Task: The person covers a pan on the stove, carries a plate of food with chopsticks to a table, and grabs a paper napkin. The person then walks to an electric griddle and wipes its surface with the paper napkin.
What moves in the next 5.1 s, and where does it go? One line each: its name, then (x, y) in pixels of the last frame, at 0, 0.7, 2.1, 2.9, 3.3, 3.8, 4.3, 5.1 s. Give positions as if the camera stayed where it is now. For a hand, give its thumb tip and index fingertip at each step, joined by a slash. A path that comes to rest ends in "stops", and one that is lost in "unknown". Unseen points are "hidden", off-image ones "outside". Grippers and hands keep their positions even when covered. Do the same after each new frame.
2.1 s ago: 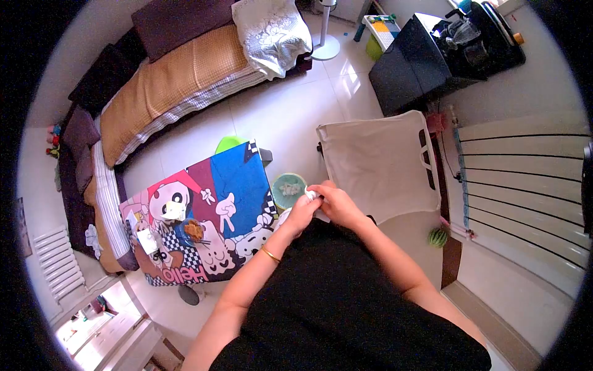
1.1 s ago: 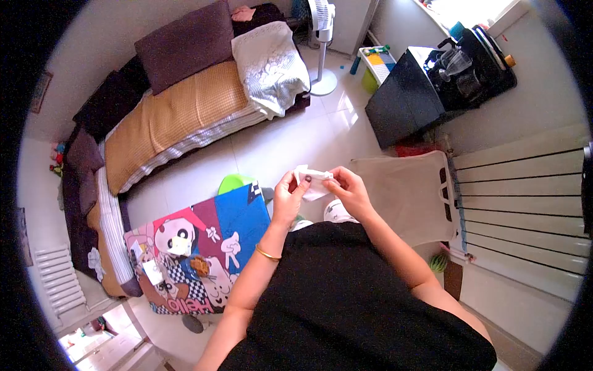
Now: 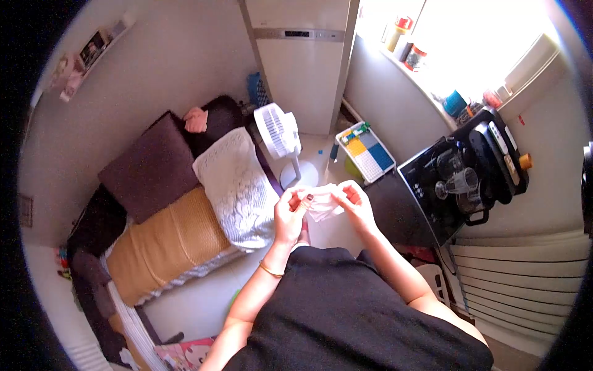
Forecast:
white paper napkin: (322, 201) (326, 88) (326, 46) (329, 63) (364, 102) (410, 234) (373, 353) outside
left hand: (311, 197)/(306, 189) (318, 88)/(314, 85) (325, 49)/(321, 41) (326, 63)/(325, 51) (360, 101)/(365, 89) (405, 229)/(418, 229) (371, 349)/(378, 351) outside
right hand: (334, 195)/(337, 191) (332, 81)/(334, 74) (329, 37)/(333, 44) (328, 55)/(326, 62) (366, 94)/(360, 96) (414, 230)/(407, 226) (376, 353)/(372, 346) outside

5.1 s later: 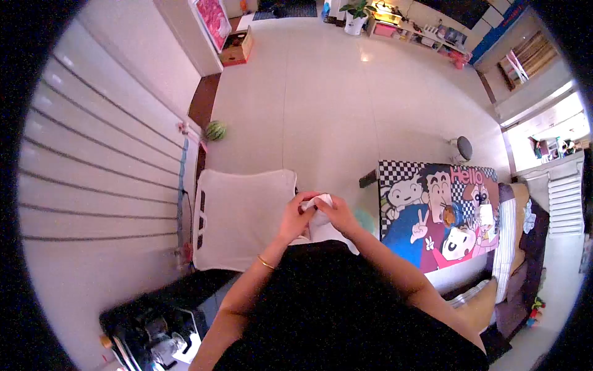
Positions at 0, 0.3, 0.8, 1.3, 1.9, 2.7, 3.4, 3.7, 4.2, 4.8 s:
white paper napkin: (318, 203) (317, 143) (336, 63) (329, 13) outside outside outside outside outside outside
left hand: (314, 207)/(316, 195) (312, 147)/(316, 135) (335, 60)/(337, 54) (327, 12)/(328, 13) outside outside outside outside outside outside
right hand: (317, 201)/(316, 203) (316, 143)/(315, 149) (335, 63)/(333, 68) (329, 9)/(326, 11) outside outside outside outside outside outside

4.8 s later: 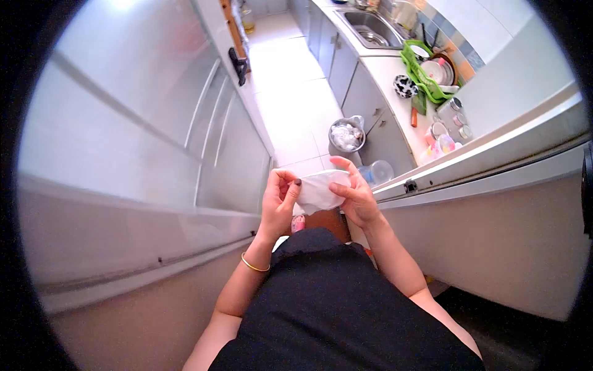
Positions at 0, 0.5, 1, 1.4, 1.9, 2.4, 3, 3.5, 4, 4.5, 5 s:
white paper napkin: (321, 190) (300, 293) outside outside outside outside outside outside outside outside outside
left hand: (298, 183)/(295, 179) (290, 294)/(280, 282) outside outside outside outside outside outside outside outside outside
right hand: (333, 184)/(333, 162) (300, 280)/(302, 279) outside outside outside outside outside outside outside outside outside

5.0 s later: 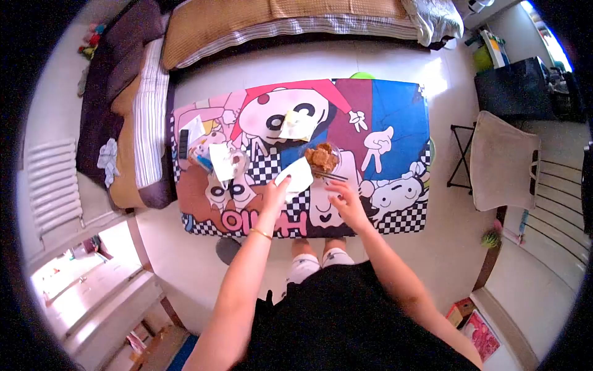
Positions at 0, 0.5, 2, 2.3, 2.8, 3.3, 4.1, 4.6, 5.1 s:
white paper napkin: (296, 177) (295, 131) outside outside outside outside outside outside outside
left hand: (290, 179)/(289, 177) (290, 128)/(290, 128) outside outside outside outside outside outside outside
right hand: (331, 198)/(327, 189) (342, 221)/(340, 214) outside outside outside outside outside outside outside

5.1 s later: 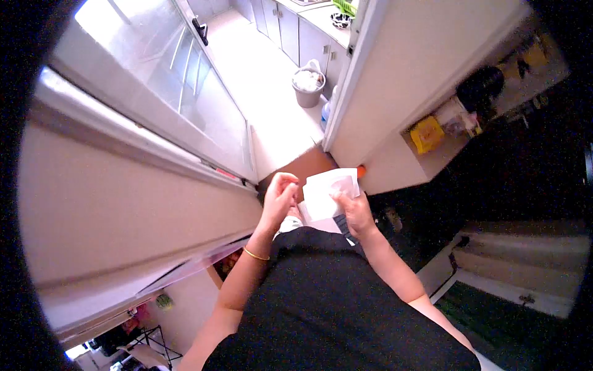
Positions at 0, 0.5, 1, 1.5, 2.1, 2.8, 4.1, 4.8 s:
white paper napkin: (329, 193) (278, 50) (256, 17) outside outside outside outside outside
left hand: (295, 185)/(296, 180) (265, 49)/(268, 48) (251, 24)/(253, 22) (234, 50)/(231, 53) (221, 59)/(219, 65) outside outside outside
right hand: (333, 194)/(330, 184) (277, 48)/(279, 45) (256, 13)/(257, 12) outside outside outside outside outside

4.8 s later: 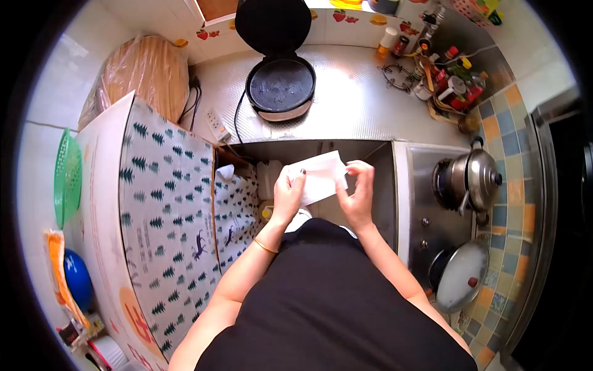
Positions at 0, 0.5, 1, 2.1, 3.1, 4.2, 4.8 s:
white paper napkin: (317, 177) (286, 103) (292, 68) (279, 60) (264, 100) (284, 96) (285, 78)
left hand: (303, 172)/(304, 173) (284, 104)/(285, 103) (282, 77)/(282, 74) (246, 100)/(242, 94) (251, 102)/(248, 95) (275, 98)/(273, 94) (273, 83)/(276, 77)
right hand: (338, 181)/(349, 167) (288, 100)/(288, 95) (296, 65)/(297, 63) (282, 62)/(282, 57) (269, 100)/(266, 99) (285, 100)/(279, 100) (292, 78)/(289, 77)

